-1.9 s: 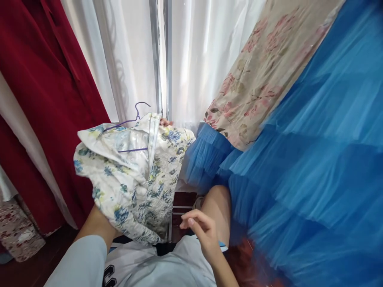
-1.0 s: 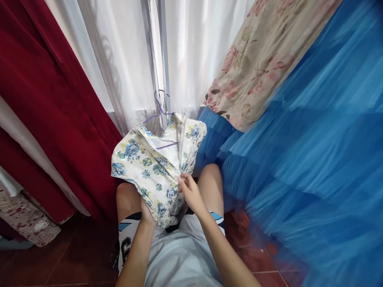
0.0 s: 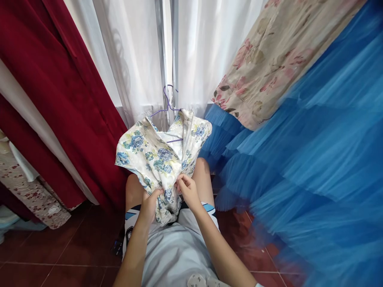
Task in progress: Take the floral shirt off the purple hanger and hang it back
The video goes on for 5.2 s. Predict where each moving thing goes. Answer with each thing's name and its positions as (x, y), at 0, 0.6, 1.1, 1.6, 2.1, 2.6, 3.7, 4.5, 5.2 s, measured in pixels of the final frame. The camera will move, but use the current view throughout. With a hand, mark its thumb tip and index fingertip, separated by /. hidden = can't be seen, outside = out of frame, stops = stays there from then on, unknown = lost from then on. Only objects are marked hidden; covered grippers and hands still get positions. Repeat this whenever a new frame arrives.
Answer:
white shirt with blue flowers: (163, 162) (161, 161) (166, 157) (163, 155) (166, 160) (163, 151) (184, 191) (173, 159) (170, 163)
left hand: (163, 189)/(157, 176) (145, 180)/(133, 174) (174, 185)/(175, 188) (166, 189)/(167, 189) (169, 122)/(170, 123) unknown
right hand: (177, 178)/(177, 184) (176, 184)/(177, 192) (173, 179)/(175, 187) (169, 118)/(168, 127) (170, 123)/(171, 130) (170, 147)/(173, 152) (185, 180)/(183, 181) (178, 119)/(180, 120) (181, 118)/(185, 116)

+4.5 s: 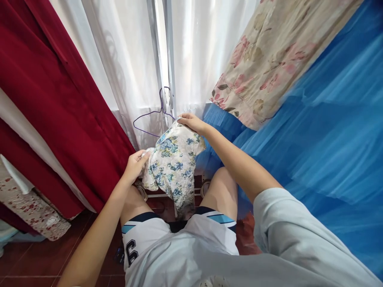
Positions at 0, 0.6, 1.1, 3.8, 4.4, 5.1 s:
white shirt with blue flowers: (174, 163) (171, 169) (170, 153) hidden (165, 167) (169, 163)
purple wire hanger: (159, 120) (159, 120) (159, 120) hidden (187, 122) (171, 123)
left hand: (151, 155)/(152, 155) (126, 164)/(135, 160) (131, 130)/(132, 130) unknown
right hand: (176, 122)/(179, 122) (180, 120)/(184, 118) (181, 121)/(185, 119) (191, 165)/(190, 132) (206, 148)/(208, 124) (201, 143)/(195, 115)

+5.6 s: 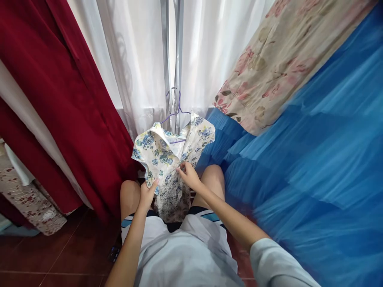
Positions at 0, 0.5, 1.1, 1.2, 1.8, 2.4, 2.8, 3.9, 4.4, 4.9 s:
white shirt with blue flowers: (171, 163) (169, 163) (183, 159) (185, 159) (176, 158) (181, 161) (179, 150) (202, 150) (199, 180) (190, 195)
left hand: (158, 182)/(157, 179) (156, 182)/(154, 178) (176, 178)/(177, 175) (178, 175)/(178, 172) (177, 179)/(181, 176) (184, 124)/(184, 125) (144, 114)/(146, 117) (204, 169)/(204, 174) (200, 169)/(203, 173) (190, 171)/(192, 164)
right hand: (178, 170)/(180, 169) (174, 167)/(176, 170) (178, 176)/(181, 180) (179, 175)/(180, 179) (184, 126)/(185, 131) (184, 125)/(186, 131) (186, 144)/(188, 148) (194, 166)/(194, 163) (202, 151)/(197, 160) (185, 177)/(184, 179)

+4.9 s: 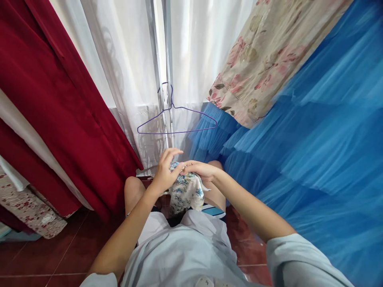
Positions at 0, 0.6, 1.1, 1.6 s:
white shirt with blue flowers: (186, 190) (177, 186) (156, 160) (161, 161)
left hand: (185, 166)/(186, 159) (150, 183)/(152, 186) (126, 135)/(128, 136) (148, 120)/(143, 112)
right hand: (180, 172)/(180, 175) (192, 164)/(187, 159) (174, 142)/(176, 134) (175, 150)/(175, 138)

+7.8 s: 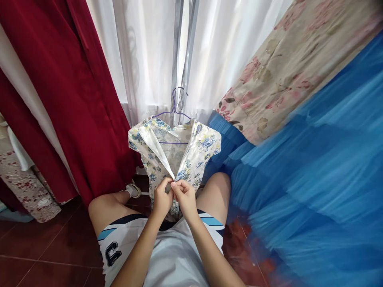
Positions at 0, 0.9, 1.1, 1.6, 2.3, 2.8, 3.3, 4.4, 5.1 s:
white shirt with blue flowers: (174, 159) (169, 156) (169, 161) (168, 150) (166, 190) (199, 176) (176, 165) (175, 158) (162, 170)
left hand: (174, 184)/(175, 185) (171, 170)/(173, 170) (170, 131)/(172, 125) (132, 109)/(134, 111) (178, 154)/(179, 155) (181, 184)/(179, 185) (145, 159)/(144, 161) (140, 122)/(141, 126) unknown
right hand: (173, 183)/(174, 190) (178, 123)/(176, 128) (179, 127)/(177, 130) (177, 144)/(177, 147) (172, 180)/(170, 176) (210, 142)/(212, 148) (185, 120)/(187, 126) (223, 129)/(212, 140) (177, 192)/(160, 164)

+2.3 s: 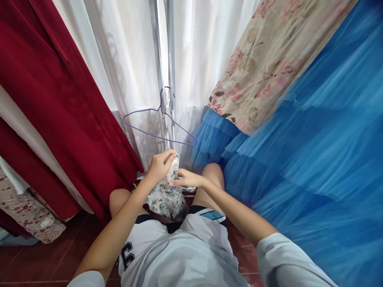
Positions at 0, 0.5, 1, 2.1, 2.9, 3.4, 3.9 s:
white shirt with blue flowers: (166, 194) (198, 174) (174, 166) (172, 160) (160, 174) (149, 187) (172, 158)
purple wire hanger: (160, 125) (160, 125) (160, 125) (160, 125) (168, 130) (172, 132) (178, 113)
left hand: (174, 155)/(175, 156) (181, 184)/(179, 186) (142, 164)/(141, 167) (132, 128)/(134, 132) unknown
right hand: (171, 182)/(170, 178) (203, 139)/(207, 144) (177, 120)/(180, 126) (215, 124)/(206, 137) (174, 197)/(153, 170) (188, 164)/(195, 130) (197, 133)/(201, 107)

